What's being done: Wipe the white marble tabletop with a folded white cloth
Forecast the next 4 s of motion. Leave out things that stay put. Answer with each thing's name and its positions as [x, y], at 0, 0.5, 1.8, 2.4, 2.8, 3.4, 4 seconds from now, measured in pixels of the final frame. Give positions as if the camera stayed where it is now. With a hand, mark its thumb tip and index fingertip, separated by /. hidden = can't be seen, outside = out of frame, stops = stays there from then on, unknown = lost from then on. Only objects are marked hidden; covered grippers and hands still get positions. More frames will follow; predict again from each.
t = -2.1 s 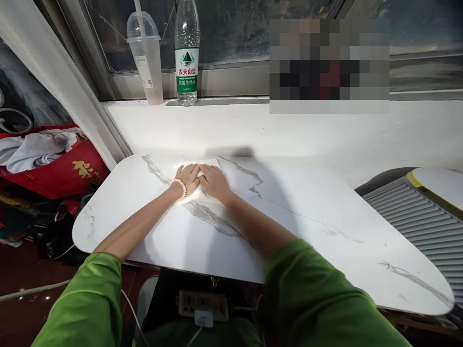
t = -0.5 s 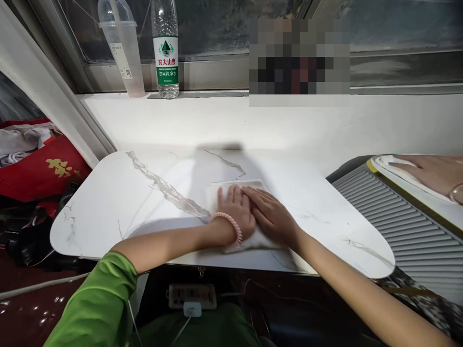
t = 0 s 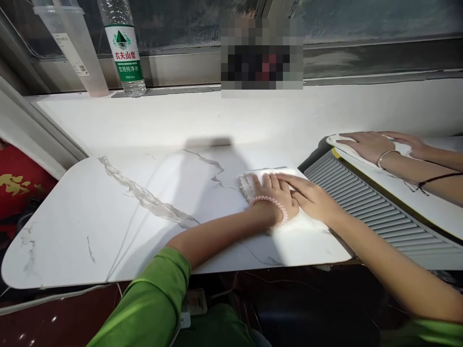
folded white cloth: [284, 201] [235, 168] [199, 170] [184, 240] [172, 177] [160, 222] [146, 176]
left hand: [292, 197]/[280, 179] [242, 161]/[239, 153] [199, 165]/[201, 156] [187, 234]/[191, 212] [170, 170]/[174, 160] [159, 218]/[163, 200] [144, 173]/[152, 164]
right hand: [290, 190]/[272, 178] [243, 160]/[232, 152] [203, 161]/[196, 156] [188, 229]/[178, 210] [176, 167]/[171, 158] [164, 219]/[160, 198] [147, 173]/[147, 157]

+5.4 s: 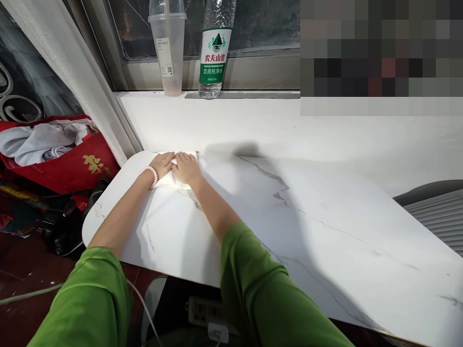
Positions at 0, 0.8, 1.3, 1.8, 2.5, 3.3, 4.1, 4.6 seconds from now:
folded white cloth: [174, 172] [222, 243] [224, 180] [248, 229] [264, 188] [332, 268] [282, 174] [251, 244]
left hand: [172, 163]/[177, 156] [220, 235]/[223, 213] [224, 173]/[227, 164] [250, 222]/[248, 202] [266, 180]/[265, 169] [348, 268]/[326, 233] [288, 168]/[283, 159] [253, 240]/[256, 218]
right hand: [174, 164]/[176, 154] [223, 236]/[219, 209] [230, 174]/[226, 164] [256, 221]/[245, 200] [272, 180]/[262, 170] [345, 260]/[328, 228] [288, 166]/[279, 158] [257, 242]/[250, 214]

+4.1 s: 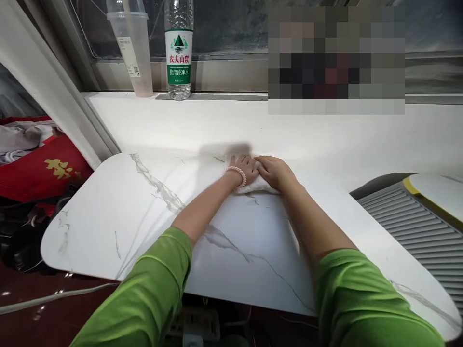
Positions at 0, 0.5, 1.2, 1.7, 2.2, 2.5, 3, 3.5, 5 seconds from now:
folded white cloth: [253, 174] [218, 245] [201, 172] [193, 217] [180, 187] [180, 172] [155, 213] [99, 212] [164, 183]
left hand: [257, 168]/[254, 159] [220, 240]/[224, 219] [199, 163]/[205, 159] [193, 208]/[199, 195] [176, 179]/[180, 165] [179, 163]/[184, 156] [151, 207]/[159, 192] [94, 202]/[105, 190] [162, 175]/[168, 167]
right hand: [257, 166]/[251, 159] [223, 242]/[218, 215] [204, 167]/[202, 161] [199, 211]/[201, 193] [182, 181]/[182, 172] [182, 165]/[182, 159] [156, 208]/[157, 190] [94, 208]/[103, 189] [165, 178]/[168, 168]

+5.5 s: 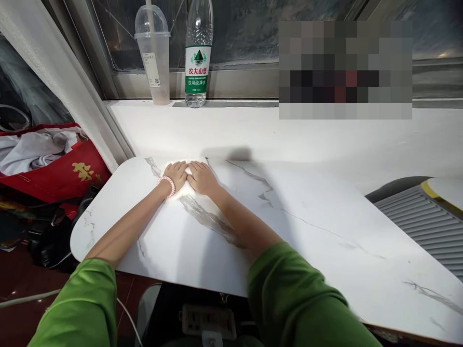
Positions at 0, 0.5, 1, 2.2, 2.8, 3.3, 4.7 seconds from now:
folded white cloth: [186, 179] [217, 248] [218, 179] [245, 191] [255, 213] [380, 274] [252, 225]
left hand: [184, 172]/[187, 166] [221, 239]/[222, 221] [216, 171]/[220, 166] [246, 181]/[245, 171] [263, 206]/[261, 190] [405, 273]/[388, 242] [255, 211]/[257, 199]
right hand: [189, 175]/[188, 166] [226, 240]/[215, 217] [223, 171]/[216, 165] [251, 177]/[242, 174] [267, 206]/[257, 191] [405, 265]/[368, 234] [263, 210]/[255, 195]

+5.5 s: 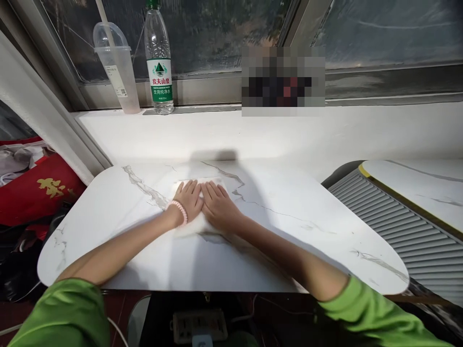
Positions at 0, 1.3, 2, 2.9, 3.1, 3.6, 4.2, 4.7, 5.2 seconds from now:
folded white cloth: [199, 206] [173, 204] [167, 190] [141, 228] [101, 255] [106, 205] [128, 192] [159, 250] [173, 183]
left hand: [198, 198]/[200, 186] [171, 194]/[177, 184] [166, 183]/[171, 176] [137, 221]/[146, 206] [99, 241]/[110, 221] [106, 196]/[115, 187] [125, 185]/[131, 177] [158, 237]/[163, 218] [169, 173]/[172, 169]
right hand: [204, 203]/[201, 188] [176, 198]/[175, 183] [170, 186]/[168, 177] [139, 225]/[144, 206] [97, 248]/[107, 221] [105, 199]/[112, 188] [128, 187]/[132, 176] [161, 241]/[161, 218] [174, 175]/[171, 167]

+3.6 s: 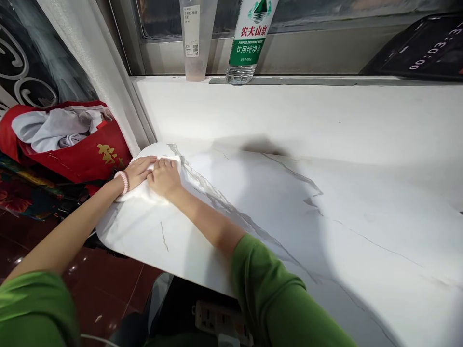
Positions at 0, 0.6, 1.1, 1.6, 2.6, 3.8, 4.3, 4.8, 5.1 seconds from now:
folded white cloth: [150, 178] [172, 170] [205, 241] [221, 169] [259, 190] [298, 209] [293, 193] [379, 285] [337, 201]
left hand: [151, 170]/[159, 162] [170, 162]/[175, 154] [207, 227]/[212, 207] [221, 156]/[223, 152] [259, 176]/[262, 167] [305, 199]/[306, 182] [298, 182]/[295, 169] [401, 285]/[382, 243] [349, 190]/[344, 176]
right hand: [151, 173]/[157, 162] [173, 164]/[177, 153] [209, 232]/[209, 206] [227, 159]/[223, 149] [267, 179]/[260, 166] [313, 200]/[300, 183] [306, 184]/[296, 170] [401, 281]/[381, 238] [354, 192]/[338, 176]

